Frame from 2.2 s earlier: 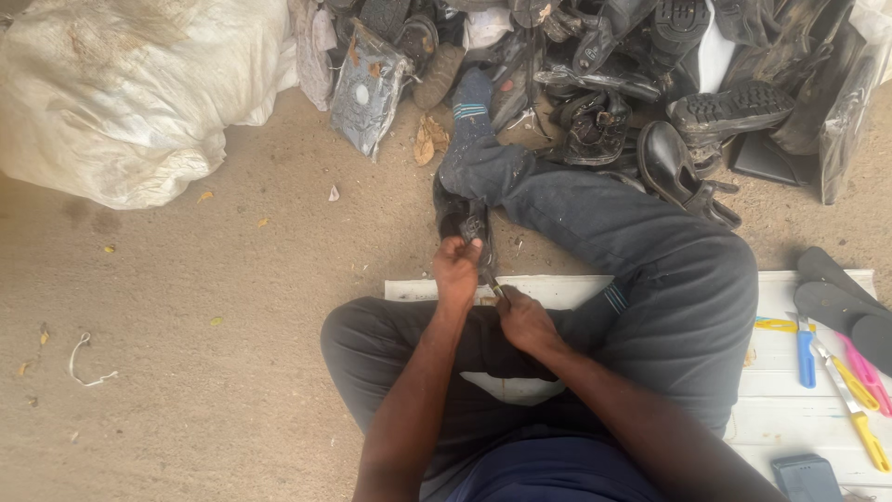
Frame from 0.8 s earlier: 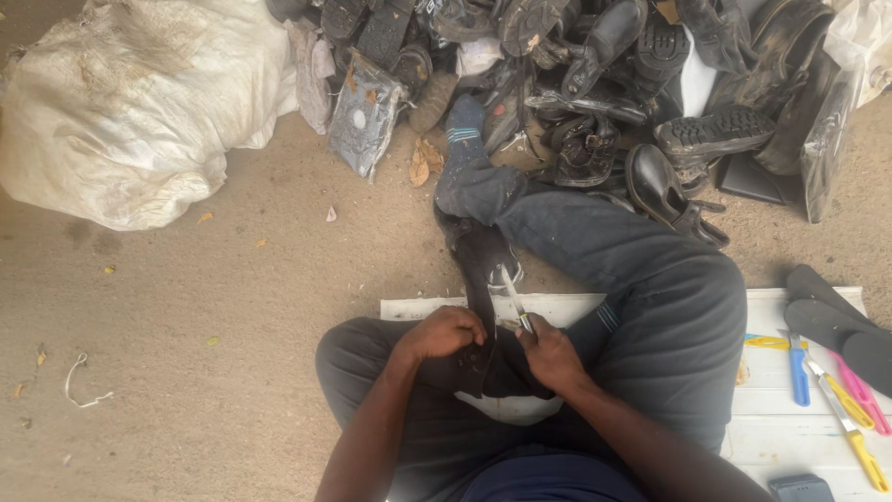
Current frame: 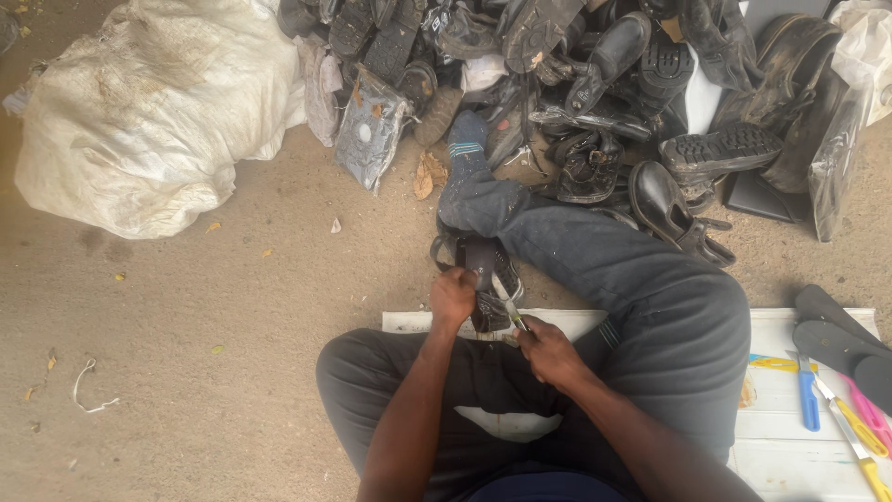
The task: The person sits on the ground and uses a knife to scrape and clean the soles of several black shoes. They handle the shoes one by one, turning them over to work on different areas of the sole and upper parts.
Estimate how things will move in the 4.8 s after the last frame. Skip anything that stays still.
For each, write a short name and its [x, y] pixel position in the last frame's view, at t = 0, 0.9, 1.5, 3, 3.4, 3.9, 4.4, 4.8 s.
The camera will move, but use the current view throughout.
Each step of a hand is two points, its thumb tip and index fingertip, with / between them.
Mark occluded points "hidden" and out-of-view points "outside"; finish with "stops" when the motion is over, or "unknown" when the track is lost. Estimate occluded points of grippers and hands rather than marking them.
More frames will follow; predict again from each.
yellow-handled knife: [514, 315] [527, 317] [522, 322] [461, 284] [467, 320] [485, 294] [462, 275] [455, 286]
black shoe with stitched sole: [488, 282] [484, 273] [418, 286] [414, 285] [415, 281] [433, 277] stops
left hand: [472, 269]/[469, 278] [477, 299]/[477, 294] [471, 255]/[472, 250] [422, 245]/[422, 240] [406, 236]/[414, 240] [461, 285]/[449, 275] [447, 274]/[444, 275] [440, 275]/[440, 273]
right hand: [517, 331]/[514, 337] [523, 325]/[517, 320] [519, 333]/[516, 328] [462, 294]/[467, 297] [471, 333]/[476, 333] [487, 308]/[491, 303] [466, 289]/[469, 291] [454, 296]/[457, 306]

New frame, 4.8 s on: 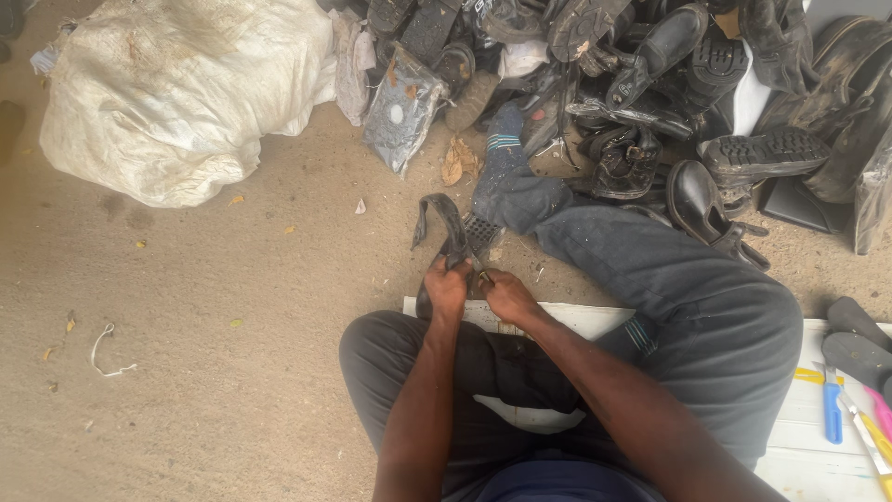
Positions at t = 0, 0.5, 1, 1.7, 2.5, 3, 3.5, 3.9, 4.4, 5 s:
yellow-handled knife: [482, 275] [478, 306] [516, 285] [496, 308] [496, 257] [484, 264] [477, 291] [497, 332] [505, 290] [513, 270]
black shoe with stitched sole: [457, 262] [461, 263] [488, 248] stops
black leather shoe upper with strap: [447, 231] [454, 238] [459, 230] [460, 227] [436, 227] [434, 225] [421, 238] [380, 280] [466, 225] [376, 218]
left hand: [468, 263]/[468, 261] [462, 298]/[452, 281] [497, 252]/[496, 248] [475, 240]/[474, 237] [448, 247]/[434, 236] [458, 247]/[443, 251] [443, 257]/[430, 261] [387, 279]/[366, 271] [494, 260]/[458, 236] [404, 242]/[378, 232]
right hand: [482, 285]/[483, 295] [479, 313]/[479, 313] [518, 294]/[519, 289] [493, 316]/[498, 317] [502, 274]/[503, 254] [493, 282]/[491, 263] [486, 304]/[480, 279] [503, 331]/[489, 318] [508, 307]/[506, 281] [520, 290]/[517, 271]

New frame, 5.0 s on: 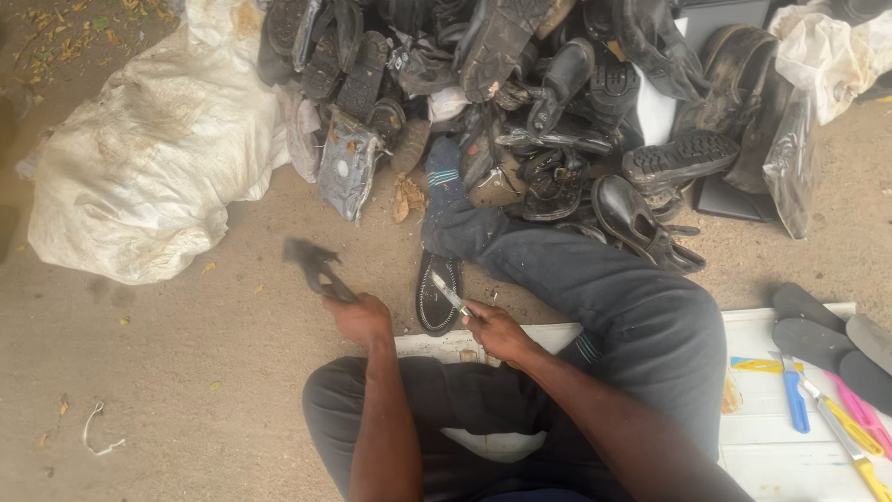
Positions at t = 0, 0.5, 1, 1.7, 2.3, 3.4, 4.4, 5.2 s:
yellow-handled knife: [457, 301] [489, 295] [457, 292] [473, 267] [470, 265] [554, 218] [543, 247] [450, 299]
grey plastic-wrapped packet: [347, 166] [347, 166] [347, 166] [347, 166] [342, 185] hidden hidden hidden
small black buckled shoe: [553, 185] [553, 185] [553, 185] [553, 185] [553, 185] [553, 185] [553, 185] [419, 280]
left hand: [349, 290]/[323, 284] [492, 201]/[479, 191] [428, 285]/[434, 296] [57, 163]/[40, 190] [334, 206]/[322, 194] [522, 173]/[500, 164] [444, 312]/[434, 307] [422, 292]/[422, 291]
right hand: [464, 320]/[463, 302] [482, 299]/[482, 275] [465, 314]/[463, 289] [474, 286]/[478, 269] [478, 287]/[479, 267] [549, 234]/[547, 220] [532, 255]/[533, 239] [462, 319]/[460, 294]

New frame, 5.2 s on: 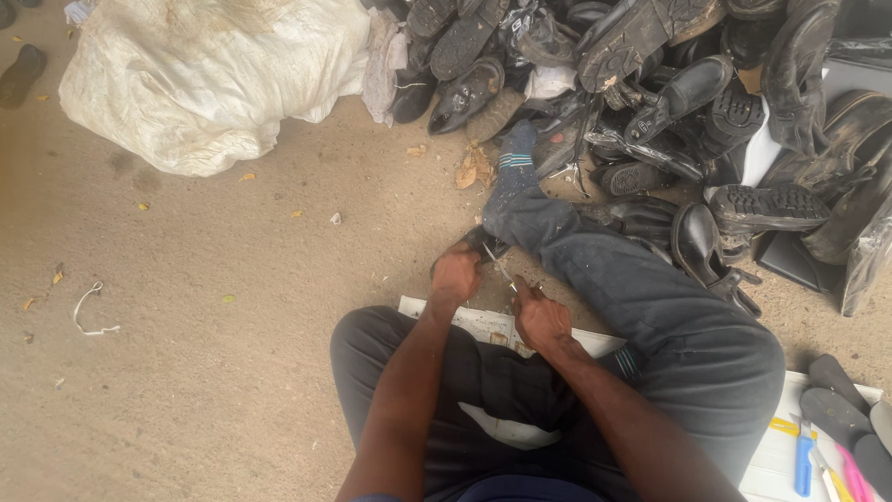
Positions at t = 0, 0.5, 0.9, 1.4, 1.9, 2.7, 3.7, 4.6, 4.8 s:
yellow-handled knife: [507, 279] [498, 275] [493, 275] [476, 291] [462, 293] [536, 325] [514, 289] [510, 313] [516, 319]
small black buckled shoe: [470, 251] [469, 250] [466, 248] [467, 248] [467, 248] [481, 263] [492, 266] [496, 267] [502, 264]
left hand: [476, 264]/[475, 263] [477, 256]/[477, 253] [474, 256]/[471, 253] [470, 252]/[465, 248] [460, 246]/[458, 245] [485, 292]/[484, 287] [490, 273]/[488, 267] [494, 271]/[496, 269] [497, 270]/[498, 268]
right hand: [516, 301]/[518, 276] [506, 295]/[509, 274] [495, 288]/[493, 279] [474, 301]/[469, 297] [459, 311]/[461, 303] [535, 338]/[537, 331] [517, 310]/[519, 305] [507, 331]/[513, 316] [512, 337]/[518, 325]

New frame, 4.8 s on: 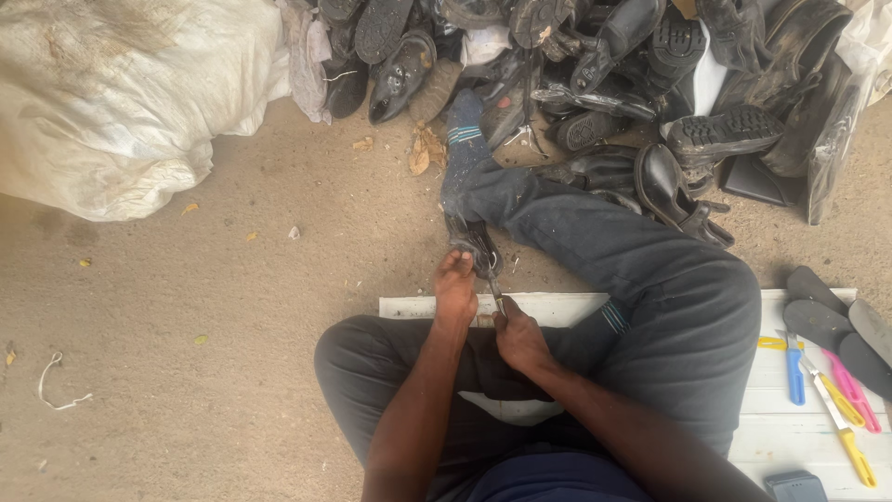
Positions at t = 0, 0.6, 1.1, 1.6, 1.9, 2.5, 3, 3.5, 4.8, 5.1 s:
yellow-handled knife: [498, 298] [494, 278] [490, 295] [497, 312] [502, 310] [482, 264] [474, 303] [491, 293] [488, 315] [493, 296]
small black buckled shoe: [472, 245] [476, 248] [478, 246] [491, 250] [441, 260] [431, 267] [429, 266] [445, 260] [451, 263] [452, 265]
left hand: [469, 253]/[470, 251] [459, 247]/[459, 244] [482, 261]/[482, 243] [484, 263]/[481, 262] [479, 269]/[470, 260] [463, 243]/[457, 240] [447, 231]/[442, 235] [465, 229]/[458, 230] [448, 234]/[436, 222] [446, 283]/[437, 282]
right hand: [497, 318]/[501, 304] [486, 289]/[480, 290] [485, 306]/[477, 310] [497, 324]/[493, 327] [500, 320]/[503, 318] [482, 275]/[484, 284] [476, 321]/[480, 306] [492, 308]/[498, 298] [494, 332]/[500, 334] [494, 308]/[495, 301]

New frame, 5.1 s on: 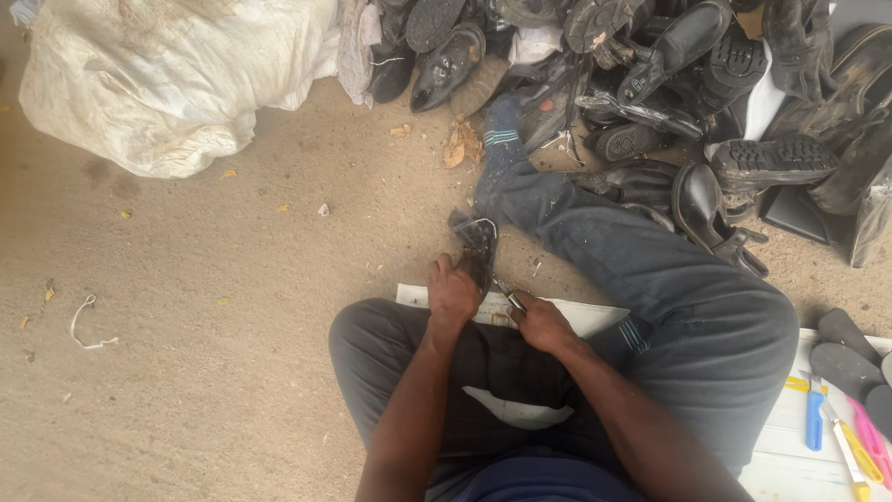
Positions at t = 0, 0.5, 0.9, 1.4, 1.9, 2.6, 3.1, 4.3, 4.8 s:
yellow-handled knife: [511, 297] [511, 289] [514, 293] [515, 273] [520, 300] [507, 354] [533, 299] [491, 264] [504, 284]
small black buckled shoe: [474, 261] [476, 259] [478, 258] [487, 248] [488, 247] [503, 251] [502, 253] [489, 257] [489, 257]
black shoe upper with buckle: hidden hidden hidden hidden hidden [492, 238] [491, 239] [445, 256] [435, 263]
left hand: [466, 278]/[457, 276] [483, 290]/[467, 264] [490, 295]/[468, 275] [500, 257]/[492, 257] [495, 254]/[491, 253] [502, 248]/[503, 248] [499, 247]/[499, 251] [476, 266]/[462, 275] [469, 273]/[462, 287]
right hand: [511, 309]/[513, 302] [514, 302]/[517, 296] [514, 302]/[516, 292] [520, 284]/[521, 271] [522, 308]/[520, 309] [510, 371]/[513, 360] [533, 309]/[536, 311] [496, 278]/[495, 258] [516, 295]/[511, 282]

